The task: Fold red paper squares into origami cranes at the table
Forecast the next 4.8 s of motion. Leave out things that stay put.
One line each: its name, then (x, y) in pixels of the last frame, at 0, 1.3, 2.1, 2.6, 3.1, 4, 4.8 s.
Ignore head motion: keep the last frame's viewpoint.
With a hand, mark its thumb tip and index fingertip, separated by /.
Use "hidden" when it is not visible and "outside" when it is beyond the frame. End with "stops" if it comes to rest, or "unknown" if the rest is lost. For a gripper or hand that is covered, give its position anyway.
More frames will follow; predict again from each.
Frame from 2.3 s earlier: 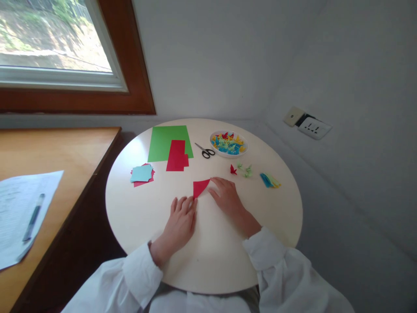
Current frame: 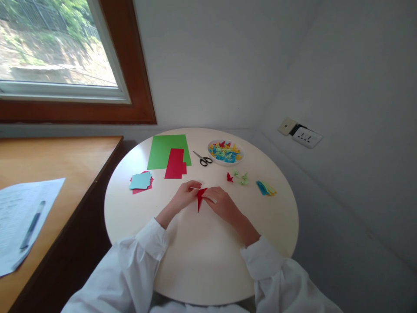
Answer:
left hand: (199, 190)/(203, 186) (198, 191)/(199, 190) (198, 193)/(201, 192) (198, 194)/(201, 193) (200, 195)/(199, 184) (205, 195)/(204, 194) (202, 193)/(200, 194)
right hand: (205, 197)/(200, 199) (212, 192)/(212, 188) (210, 196)/(209, 192) (208, 196)/(207, 196) (208, 197)/(207, 196) (203, 197)/(210, 189) (206, 193)/(209, 184)

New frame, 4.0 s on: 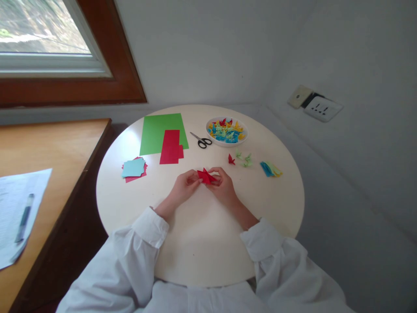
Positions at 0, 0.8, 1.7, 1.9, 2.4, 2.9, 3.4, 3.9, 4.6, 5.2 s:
left hand: (204, 180)/(203, 179) (200, 178)/(199, 179) (204, 181)/(199, 170) (203, 181)/(201, 173) (204, 181)/(203, 181) (206, 182)/(203, 184) (207, 182)/(202, 186) (203, 178)/(199, 179) stops
right hand: (202, 182)/(209, 173) (204, 178)/(207, 168) (205, 178)/(209, 169) (206, 179)/(209, 169) (205, 179)/(206, 171) (205, 178)/(206, 180) stops

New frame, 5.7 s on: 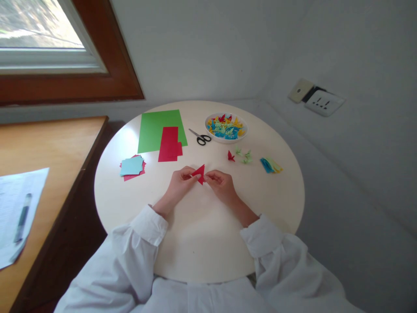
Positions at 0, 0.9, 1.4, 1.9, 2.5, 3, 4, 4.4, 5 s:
right hand: (204, 177)/(203, 179) (208, 174)/(206, 176) (209, 172)/(207, 176) (206, 175)/(205, 176) (207, 174)/(205, 175) (210, 171)/(209, 172) (206, 177)/(205, 172) (207, 176)/(207, 174) (206, 172)/(207, 173)

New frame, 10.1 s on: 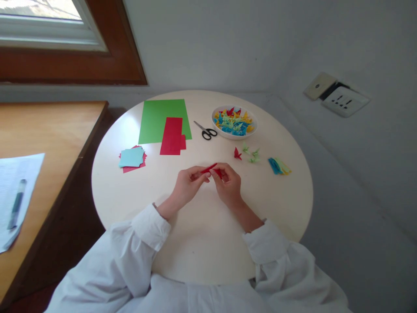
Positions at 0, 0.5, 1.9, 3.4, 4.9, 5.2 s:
small folded red origami paper: (212, 170) (212, 169) (212, 171) (208, 170) (201, 172) (200, 171)
left hand: (211, 174)/(211, 172) (211, 171)/(211, 173) (209, 171)/(211, 177) (206, 172)/(209, 175) (201, 176)/(205, 169) (201, 173)/(204, 167)

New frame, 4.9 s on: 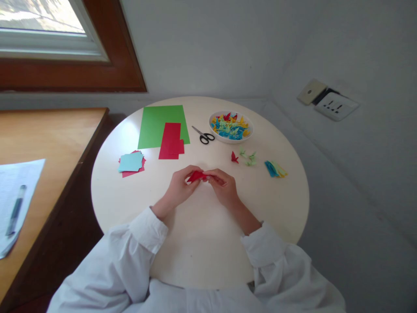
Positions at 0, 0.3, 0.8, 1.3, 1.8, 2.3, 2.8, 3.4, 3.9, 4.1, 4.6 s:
left hand: (199, 180)/(203, 173) (198, 176)/(201, 171) (200, 175)/(200, 175) (200, 176)/(197, 179) stops

